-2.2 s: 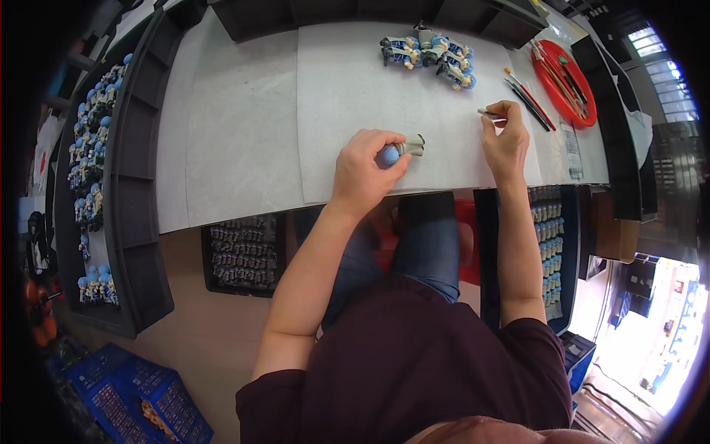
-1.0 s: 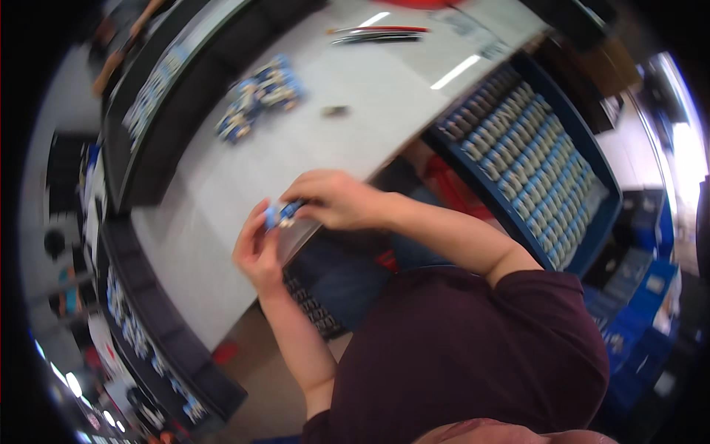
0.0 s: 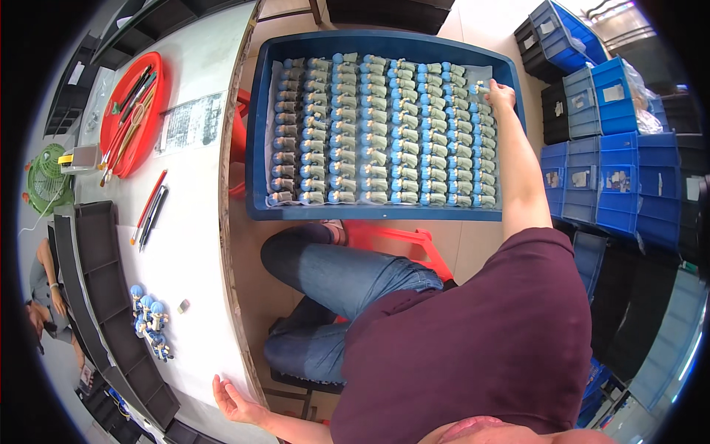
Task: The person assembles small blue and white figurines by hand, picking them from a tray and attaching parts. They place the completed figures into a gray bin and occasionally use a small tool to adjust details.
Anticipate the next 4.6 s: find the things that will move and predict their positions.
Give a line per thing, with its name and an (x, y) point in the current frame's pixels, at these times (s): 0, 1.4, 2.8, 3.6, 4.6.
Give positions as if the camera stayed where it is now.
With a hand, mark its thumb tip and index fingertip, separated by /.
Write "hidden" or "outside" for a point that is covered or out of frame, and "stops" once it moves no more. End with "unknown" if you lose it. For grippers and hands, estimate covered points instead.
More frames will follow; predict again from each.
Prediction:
blue-haired figurine: (148, 336) (148, 336) (220, 384) stops
left hand: (226, 386)/(214, 379) (231, 377)/(222, 375) (213, 404)/(207, 395) stops
right hand: (488, 80)/(489, 86) (171, 322)/(158, 327) (223, 389)/(217, 383) (232, 392)/(214, 381) (232, 391)/(214, 379)

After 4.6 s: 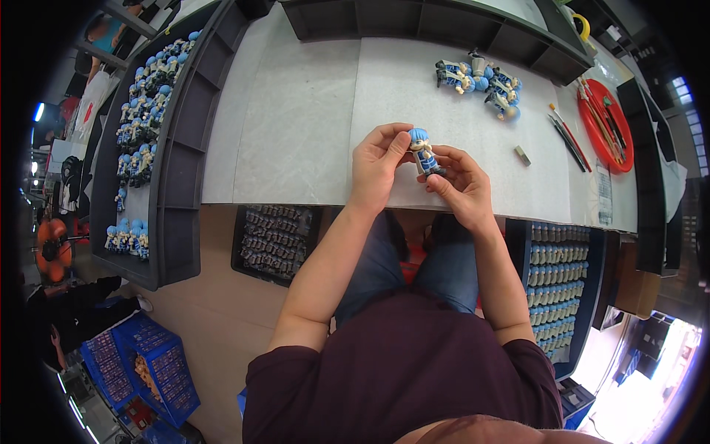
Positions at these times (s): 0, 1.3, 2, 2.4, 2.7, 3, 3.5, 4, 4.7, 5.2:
blue-haired figurine: (424, 153) (433, 156) (426, 147) (387, 137) (141, 80) (110, 153) (127, 197) (121, 197) (116, 203) hidden
left hand: (403, 133)/(411, 128) (427, 149)/(424, 128) (413, 145)/(413, 120) (394, 149)/(382, 112) (152, 82)/(144, 63) (118, 156)/(109, 153) (127, 202)/(126, 195) (113, 196)/(116, 189) (110, 203)/(112, 196) (129, 206)/(131, 198)
right hand: (429, 178)/(432, 149) (442, 176)/(445, 154) (437, 169)/(451, 141) (445, 173)/(453, 145) (447, 172)/(452, 148) (442, 172)/(446, 148) (448, 175)/(452, 154) (443, 181)/(445, 162) (489, 170)/(489, 156) (491, 171)/(492, 156)

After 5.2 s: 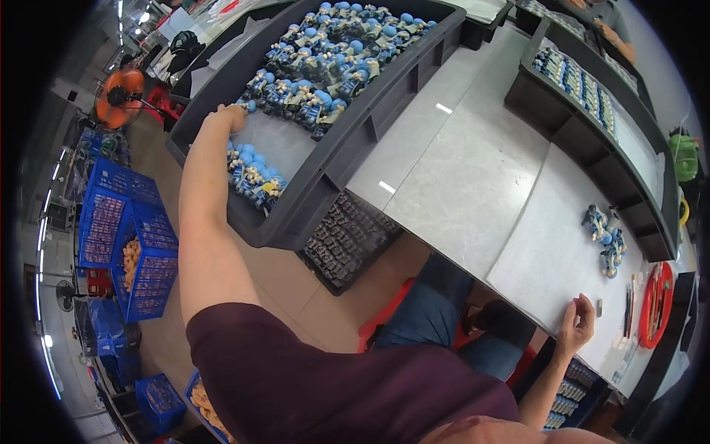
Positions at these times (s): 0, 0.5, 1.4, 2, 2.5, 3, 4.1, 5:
blue-haired figurine: (609, 263) (609, 263) (561, 268) (551, 276) stops
left hand: (237, 122)/(242, 115) (300, 72)/(316, 41) (574, 267)/(580, 258) (566, 270)/(571, 264) (564, 268)/(569, 263) (563, 269)/(570, 263) stops
right hand: (575, 305)/(581, 295) (567, 302)/(575, 289) (577, 300)/(577, 283) (573, 301)/(568, 283) (558, 304)/(566, 284) (557, 304)/(568, 285) (553, 305)/(566, 286) (557, 301)/(579, 285)

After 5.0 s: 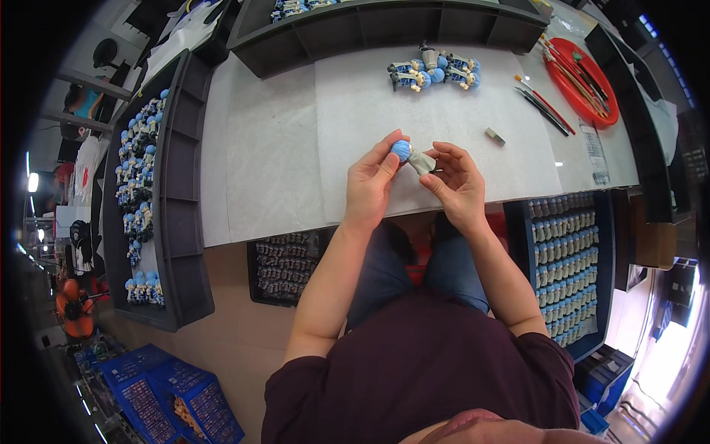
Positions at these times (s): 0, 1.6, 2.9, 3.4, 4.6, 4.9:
blue-haired figurine: (414, 158) (582, 333) hidden hidden hidden hidden
blue-haired figurine: (409, 80) (409, 80) (406, 81) (424, 103) (403, 156) (403, 156)
left hand: (395, 155)/(399, 133) (362, 145)/(368, 129) (417, 166)/(424, 156) (393, 150)/(393, 128) (378, 142)/(390, 131) (376, 143)/(389, 132)
right hand: (422, 178)/(435, 144) (581, 335)/(587, 334) (415, 97)/(398, 78) (424, 106)/(425, 90) (427, 158)/(415, 152) (426, 159)/(415, 151)

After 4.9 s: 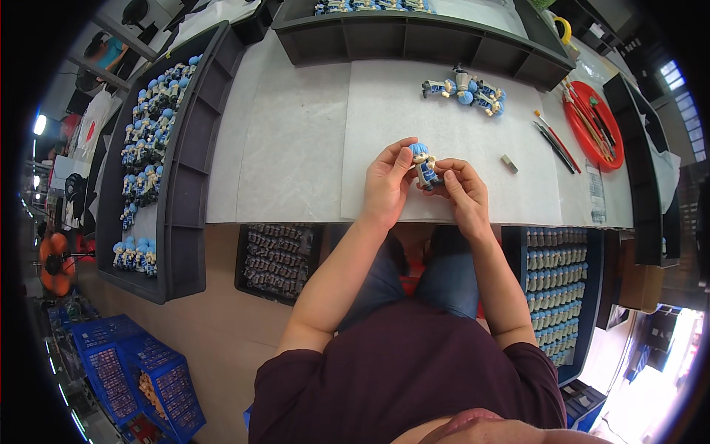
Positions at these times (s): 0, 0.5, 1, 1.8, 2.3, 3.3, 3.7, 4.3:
right hand: (446, 173)/(437, 164) (431, 187)/(436, 163) (431, 187)/(435, 163) (429, 189)/(436, 163) (429, 190)/(437, 163) (438, 180)/(447, 155) (436, 182)/(447, 156) (434, 186)/(442, 159)

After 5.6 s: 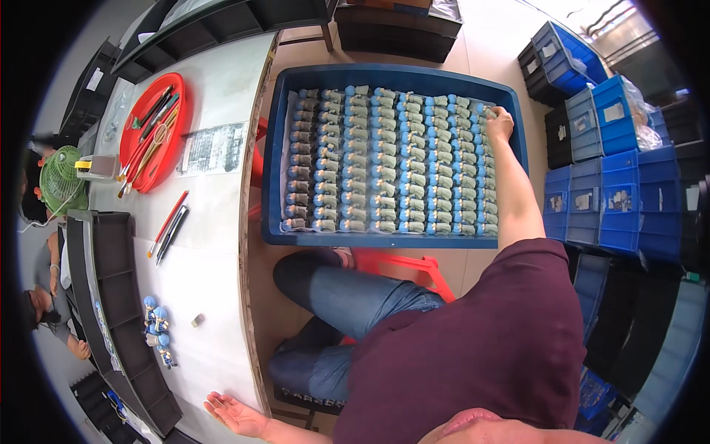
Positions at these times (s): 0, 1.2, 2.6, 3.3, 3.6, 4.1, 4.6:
right hand: (490, 115)/(492, 109) (493, 209)/(489, 210) (486, 132)/(481, 118) (496, 122)/(494, 108) (491, 119)/(487, 110) (476, 127)/(483, 122) (481, 128)/(483, 124)

